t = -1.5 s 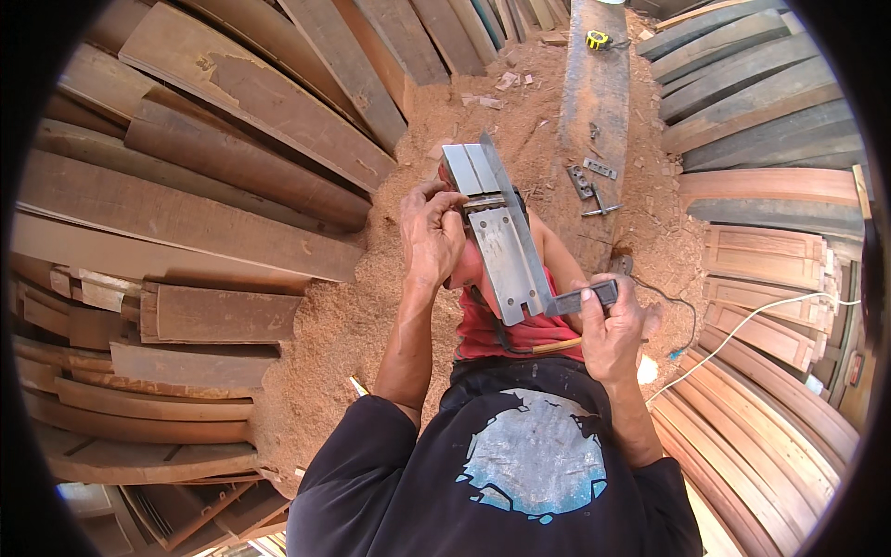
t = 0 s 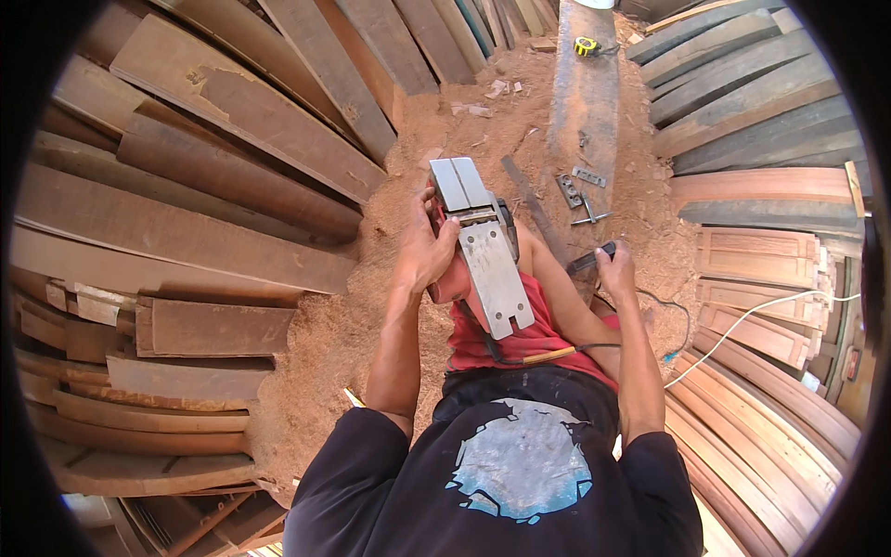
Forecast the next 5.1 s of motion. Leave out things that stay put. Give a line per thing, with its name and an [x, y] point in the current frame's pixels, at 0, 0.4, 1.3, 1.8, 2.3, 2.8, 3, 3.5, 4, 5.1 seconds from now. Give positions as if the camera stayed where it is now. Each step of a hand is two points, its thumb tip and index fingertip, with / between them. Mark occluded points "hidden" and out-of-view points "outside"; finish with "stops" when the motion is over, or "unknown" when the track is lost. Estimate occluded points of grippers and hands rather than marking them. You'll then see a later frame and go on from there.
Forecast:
steel try square with black handle: [540, 219] [509, 185] [509, 185] [509, 185] [509, 185] [509, 185] [509, 185] [509, 185] [509, 185] [520, 201]
metal T-handle socket wrench: [589, 214] [585, 216] [505, 214] [476, 220] [470, 224] [505, 212] [502, 214] [501, 214] [584, 199] [585, 212]
right hand: [596, 249]/[603, 246] [591, 235]/[593, 221] [527, 223]/[517, 204] [497, 234]/[486, 216] [491, 226]/[489, 219] [525, 209]/[530, 213] [520, 214]/[525, 213] [517, 219]/[520, 217] [586, 209]/[586, 200] [530, 215]/[534, 205]

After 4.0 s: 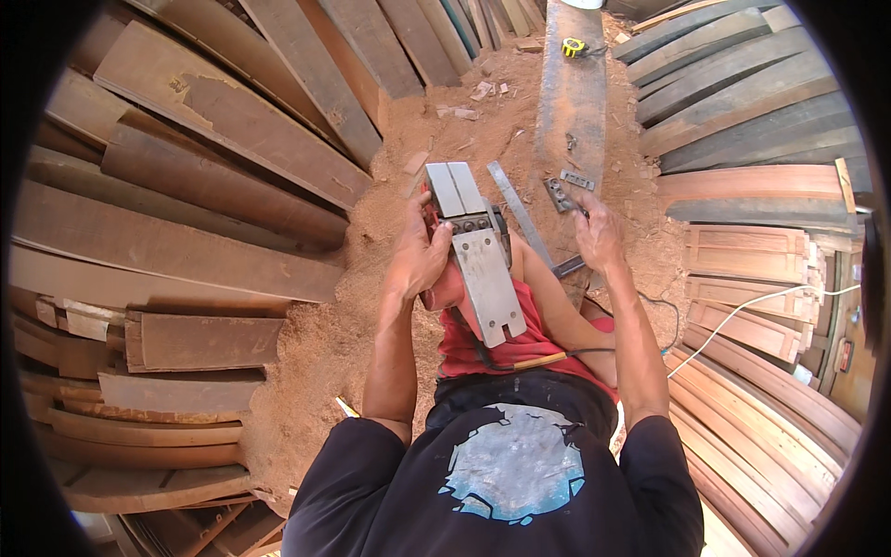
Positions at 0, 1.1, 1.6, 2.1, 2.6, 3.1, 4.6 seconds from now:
steel try square with black handle: [525, 220] [512, 207] [541, 205] [549, 247] [538, 246] [537, 247] [557, 274]
right hand: [577, 213]/[577, 204] [520, 218]/[524, 208] [555, 222]/[547, 198] [567, 263]/[553, 227] [559, 266]/[546, 234] [559, 266]/[545, 233] [547, 375]/[532, 349]

